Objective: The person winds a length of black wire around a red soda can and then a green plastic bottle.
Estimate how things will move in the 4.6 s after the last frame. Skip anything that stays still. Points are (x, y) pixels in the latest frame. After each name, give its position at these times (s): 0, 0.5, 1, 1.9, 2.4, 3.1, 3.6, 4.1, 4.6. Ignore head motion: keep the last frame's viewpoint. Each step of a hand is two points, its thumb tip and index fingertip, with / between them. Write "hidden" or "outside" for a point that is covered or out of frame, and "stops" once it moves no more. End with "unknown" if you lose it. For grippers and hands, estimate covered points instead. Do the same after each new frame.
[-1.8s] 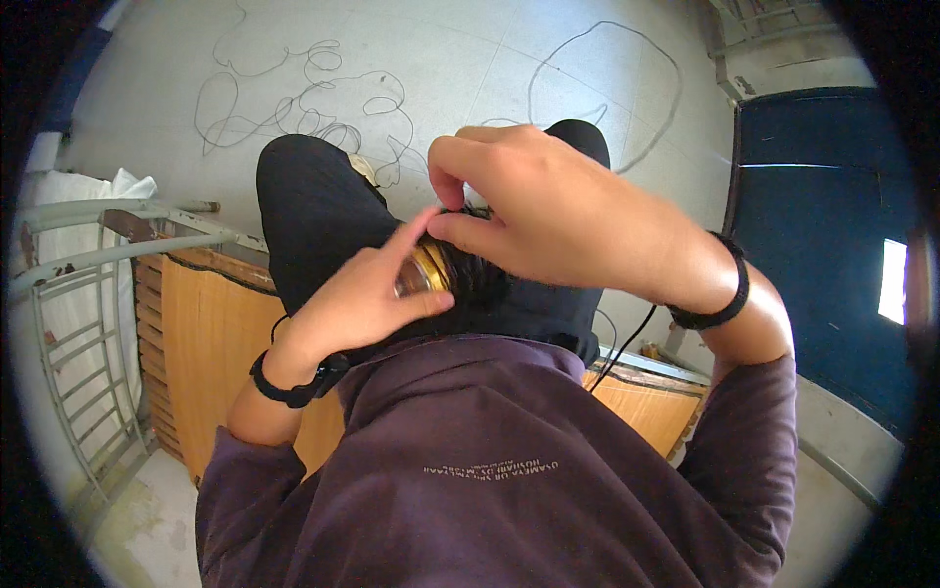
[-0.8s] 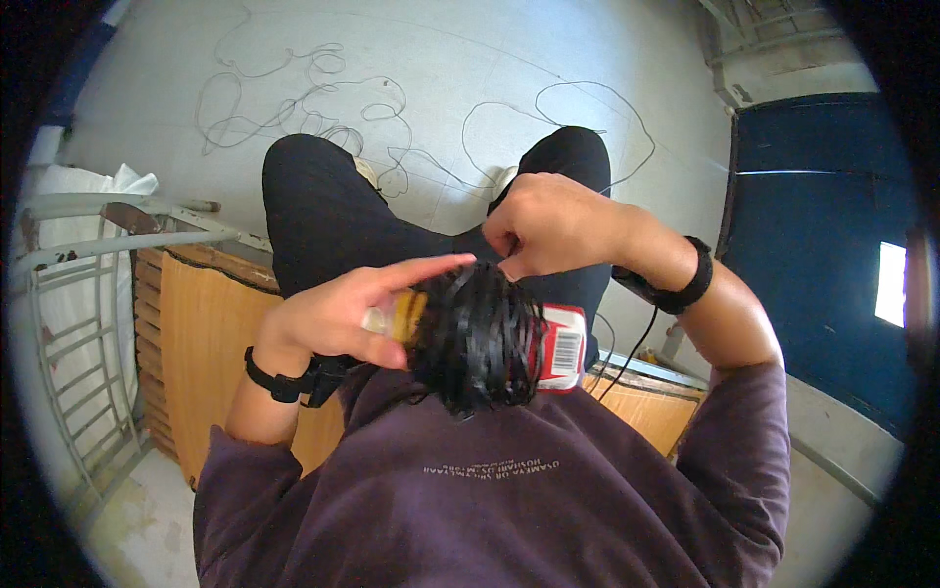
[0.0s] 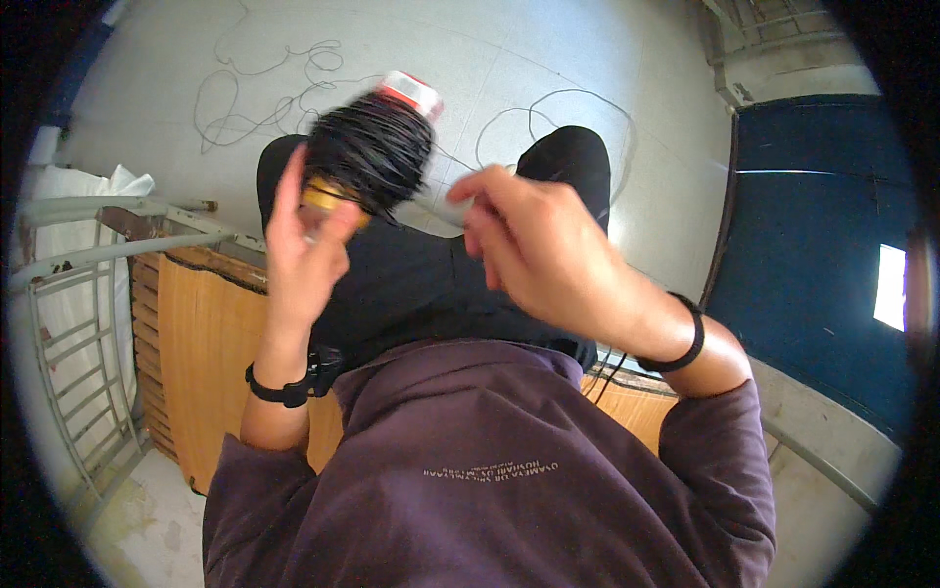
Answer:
red-labelled plastic bottle wrapped in wire: (370, 153) (437, 289) (454, 235) (419, 274) (444, 274) (403, 190) (390, 239) (331, 258) (463, 351)
long black wire: (419, 191) (462, 232) (456, 172) (389, 293) (466, 217) (425, 278) (440, 335) (483, 312) (486, 269)
left hand: (346, 204)/(314, 154) (329, 327)/(387, 225) (427, 291)/(401, 179) (315, 291)/(387, 242) (425, 324)/(407, 244) (329, 254)/(369, 204) (291, 345)/(353, 228) (297, 236)/(357, 243) (398, 367)/(469, 281)
right hand: (477, 220)/(462, 199) (495, 219)/(516, 194) (490, 181)/(516, 160) (505, 266)/(513, 231) (506, 202)/(518, 195) (442, 301)/(457, 283) (463, 345)/(498, 317) (499, 309)/(528, 265) (450, 227)/(457, 210)

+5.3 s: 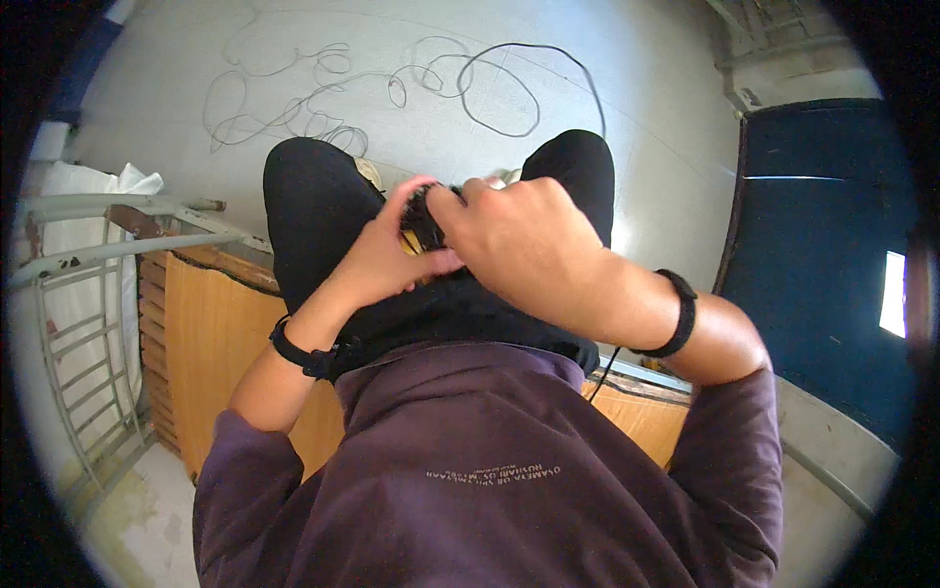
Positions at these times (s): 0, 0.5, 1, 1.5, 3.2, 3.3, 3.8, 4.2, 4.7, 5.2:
red-labelled plastic bottle wrapped in wire: (426, 223) (350, 217) (455, 304) (381, 164) (442, 349) (460, 330) (401, 191) (351, 161) (357, 179) (342, 176)
long black wire: (423, 212) (426, 304) (464, 240) (424, 220) (468, 287) (461, 276) (415, 225) (390, 259) (423, 274) (426, 269)
left hand: (460, 263)/(432, 189) (303, 209)/(392, 196) (427, 357)/(441, 244) (380, 202)/(338, 161) (401, 394)/(451, 281) (432, 380)/(456, 265) (410, 235)/(350, 170) (339, 233)/(314, 170) (266, 268)/(338, 190) (273, 266)/(321, 193)
right hand: (476, 244)/(474, 225) (459, 304)/(480, 284) (484, 234)/(506, 211) (464, 256)/(470, 248) (494, 287)/(511, 245) (481, 253)/(505, 225) (437, 264)/(440, 236) (425, 298)/(425, 266) (426, 303)/(433, 260) (458, 298)/(433, 255)

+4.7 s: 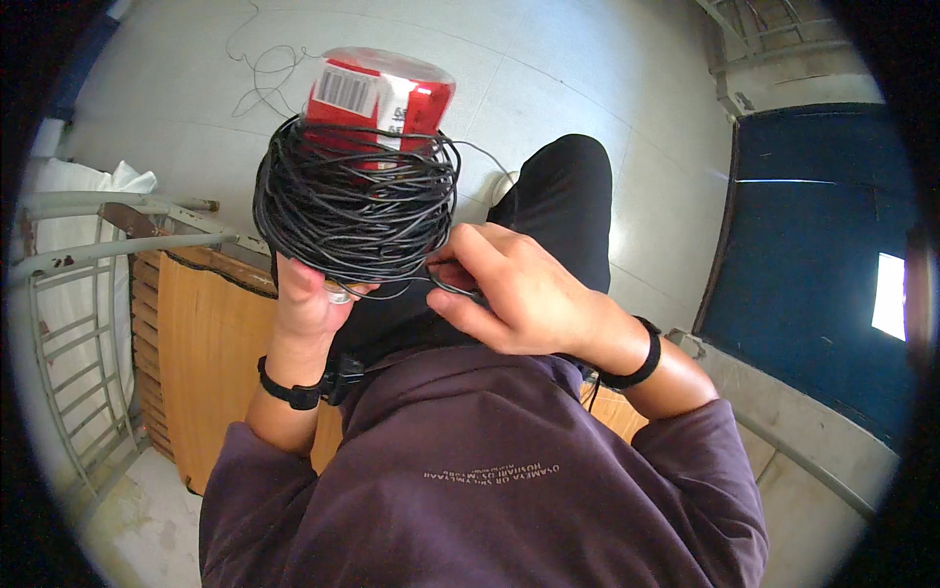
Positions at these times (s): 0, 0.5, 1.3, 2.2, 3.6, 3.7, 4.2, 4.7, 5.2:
red-labelled plastic bottle wrapped in wire: (361, 179) (347, 175) (384, 184) (368, 171) (413, 214) (409, 211) (393, 191) (406, 196) (356, 171)
long black wire: (429, 276) (435, 271) (496, 246) (470, 315) (463, 302) (462, 297) (442, 268) (487, 277) (458, 278)
left hand: (269, 268)/(341, 190) (276, 267)/(324, 193) (271, 247)/(362, 209) (282, 198)/(364, 192) (387, 291)/(378, 201) (386, 283)/(377, 200) (366, 247)/(373, 200) (383, 249)/(383, 196) (286, 202)/(359, 195)
right hand: (433, 306)/(439, 262) (468, 301)/(442, 257) (503, 248)/(519, 224) (502, 336)/(499, 294) (481, 296)/(497, 269) (477, 290)/(491, 262) (462, 312)/(442, 293) (468, 293)/(478, 243) (478, 328)/(493, 311)

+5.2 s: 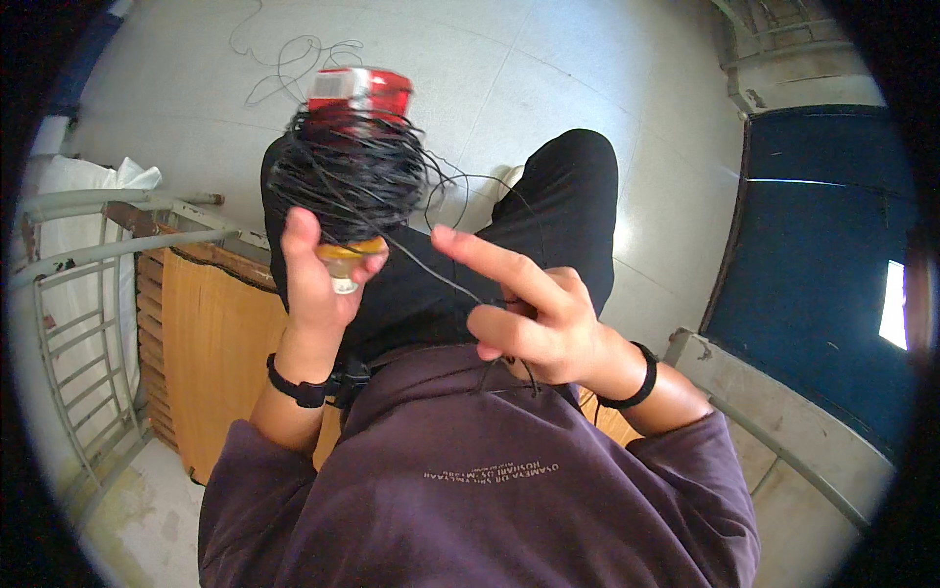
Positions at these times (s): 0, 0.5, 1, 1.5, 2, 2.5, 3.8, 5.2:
red-labelled plastic bottle wrapped in wire: (350, 171) (337, 202) (327, 285) (399, 347) (427, 394) (434, 392) (437, 370) (433, 380)
long black wire: (448, 282) (458, 308) (489, 314) (510, 351) (431, 329) (425, 331) (397, 408) (396, 415)
left hand: (279, 204)/(354, 195) (249, 238)/(334, 210) (234, 285)/(334, 221) (268, 290)/(406, 264) (401, 357)/(471, 301) (389, 384)/(465, 300) (389, 362)/(441, 319) (390, 368)/(431, 321)
right hand: (468, 333)/(483, 317) (551, 321)/(514, 340) (510, 346)/(501, 288) (499, 316)/(482, 275) (483, 352)/(460, 318) (485, 354)/(464, 318) (499, 357)/(452, 310) (506, 387)/(448, 328)

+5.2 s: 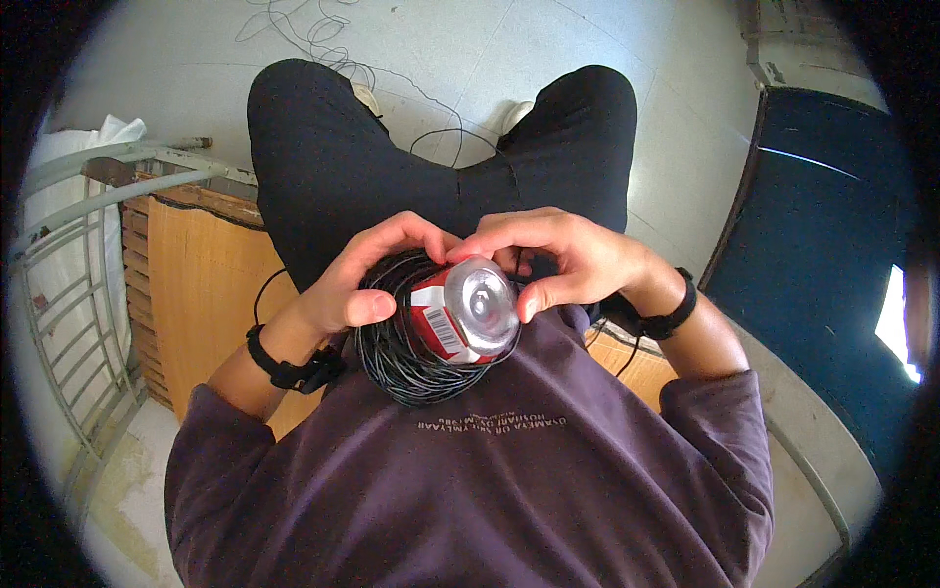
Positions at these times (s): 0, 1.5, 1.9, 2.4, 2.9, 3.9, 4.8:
red-labelled plastic bottle wrapped in wire: (438, 320) (438, 327) (436, 337) (438, 339) (445, 359) (436, 348) (474, 348)
long black wire: (397, 360) (382, 364) (507, 291) (554, 272) (613, 237) (520, 293) (494, 269)
left hand: (392, 307)/(436, 254) (387, 314)/(445, 258) (381, 328)/(454, 271) (365, 353)/(455, 279) (374, 375)/(467, 320) (370, 347)/(461, 302) (492, 324)/(500, 239)
right hand: (517, 330)/(456, 263) (510, 315)/(497, 279) (512, 305)/(500, 292) (617, 195)/(608, 221) (698, 104)/(702, 110) (528, 266)/(491, 214) (488, 210)/(510, 146)

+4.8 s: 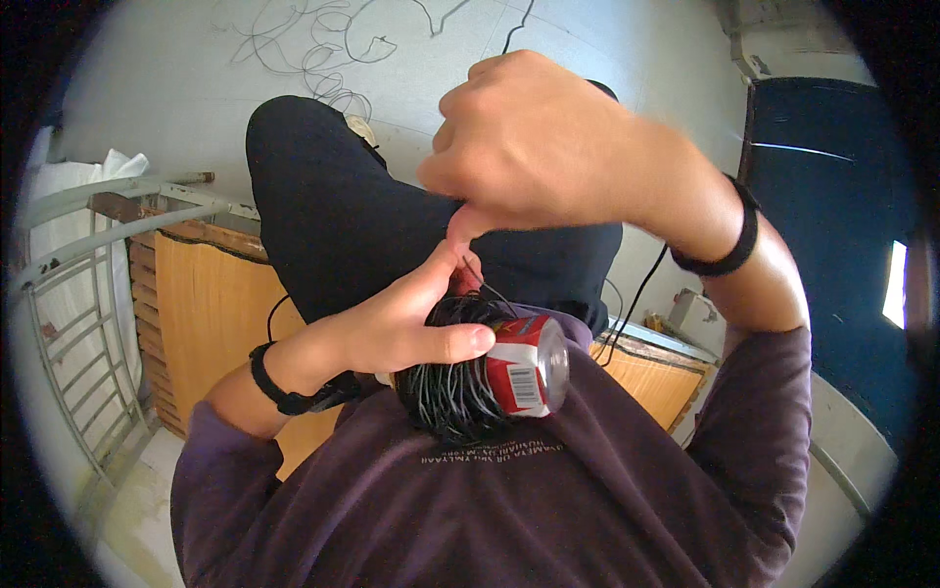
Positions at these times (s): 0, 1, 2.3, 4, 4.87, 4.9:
red-labelled plastic bottle wrapped in wire: (473, 369) (447, 316) (429, 370) (380, 328) (450, 322) (455, 314)
long black wire: (485, 291) (441, 339) (469, 269) (276, 345) (476, 178) (477, 176)
left hand: (487, 344)/(493, 261) (441, 411)/(425, 250) (320, 423)/(459, 262) (356, 294)/(427, 201) (414, 366)/(451, 235) (424, 349)/(446, 231)
right hand: (475, 235)/(491, 170) (520, 397)/(477, 342) (479, 268)/(499, 235) (480, 273)/(507, 234) (505, 139)/(476, 135) (509, 136)/(478, 132)

